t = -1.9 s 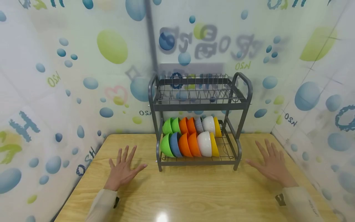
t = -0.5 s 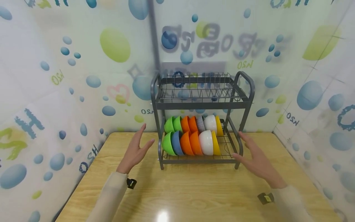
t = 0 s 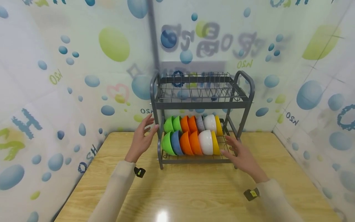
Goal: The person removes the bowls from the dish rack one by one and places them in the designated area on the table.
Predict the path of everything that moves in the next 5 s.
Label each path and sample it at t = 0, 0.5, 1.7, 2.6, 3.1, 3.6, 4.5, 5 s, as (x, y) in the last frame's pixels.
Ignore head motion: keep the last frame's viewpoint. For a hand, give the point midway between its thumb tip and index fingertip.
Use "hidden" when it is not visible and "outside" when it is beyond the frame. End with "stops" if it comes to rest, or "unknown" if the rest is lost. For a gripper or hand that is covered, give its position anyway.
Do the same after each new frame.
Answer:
yellow bowl: (216, 144) (216, 144) (218, 141) (221, 132) (216, 130) (208, 136) (196, 154) (193, 158)
left hand: (151, 119) (155, 117) (155, 118) (155, 118) (155, 117) (155, 122) (190, 167) (189, 174)
right hand: (220, 143) (214, 147) (219, 143) (224, 138) (222, 140) (214, 145) (202, 165) (199, 168)

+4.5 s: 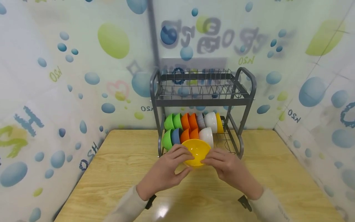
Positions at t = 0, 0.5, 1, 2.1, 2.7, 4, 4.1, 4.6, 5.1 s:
yellow bowl: (196, 152) (194, 156) (188, 153) (146, 136) (139, 131) (148, 135) (148, 135) (149, 135) (151, 137)
left hand: (190, 165) (189, 171) (184, 167) (142, 149) (137, 141) (147, 142) (148, 142) (149, 143) (152, 138)
right hand: (202, 163) (200, 166) (203, 158) (245, 113) (242, 111) stops

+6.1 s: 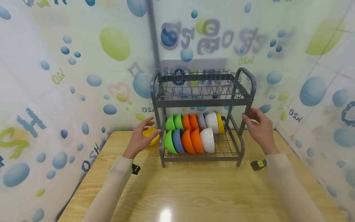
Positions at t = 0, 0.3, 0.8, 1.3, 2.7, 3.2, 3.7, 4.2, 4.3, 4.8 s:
left hand: (154, 124) (155, 118) (155, 112) stops
right hand: (241, 112) (242, 113) (231, 124) (213, 136) (212, 139) (215, 137) (217, 135) (216, 138) (215, 139) (213, 144)

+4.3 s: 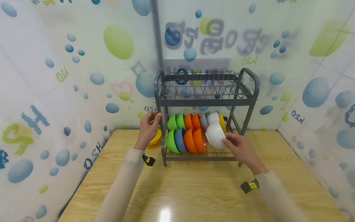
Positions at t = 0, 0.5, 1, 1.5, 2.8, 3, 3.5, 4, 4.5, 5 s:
white bowl: (215, 136) (212, 135) (207, 139) (200, 146) (195, 151) (192, 149) (175, 142) (159, 137) (145, 131) (134, 126)
left hand: (158, 114) (159, 114) (160, 122) (182, 145) (190, 168) (186, 166) (171, 158) (156, 150) (143, 142) (134, 136)
right hand: (218, 139) (216, 144) (211, 149) (205, 158) (202, 159) (207, 146) (236, 119) (250, 110) (245, 108) (246, 109)

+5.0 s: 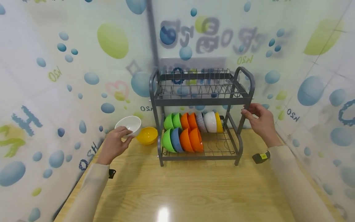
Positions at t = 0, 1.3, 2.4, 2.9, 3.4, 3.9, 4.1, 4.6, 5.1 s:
white bowl: (129, 126) (125, 136) (128, 136) (122, 137) stops
left hand: (130, 136) (128, 143) (129, 139) (138, 129) (148, 120) (152, 111) stops
right hand: (241, 108) (240, 108) (241, 108) (240, 109) (241, 108) (242, 109) (244, 111) (219, 127) (204, 136)

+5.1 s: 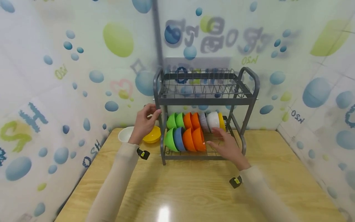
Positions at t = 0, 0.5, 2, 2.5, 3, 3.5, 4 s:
orange bowl: (199, 139) (199, 139) (202, 137) (205, 135) (205, 136) stops
left hand: (157, 109) (157, 109) (157, 110) (157, 110) (157, 110) (158, 110) (166, 123)
right hand: (207, 136) (199, 142) (206, 138) (209, 137) (209, 141) (209, 145) (208, 149)

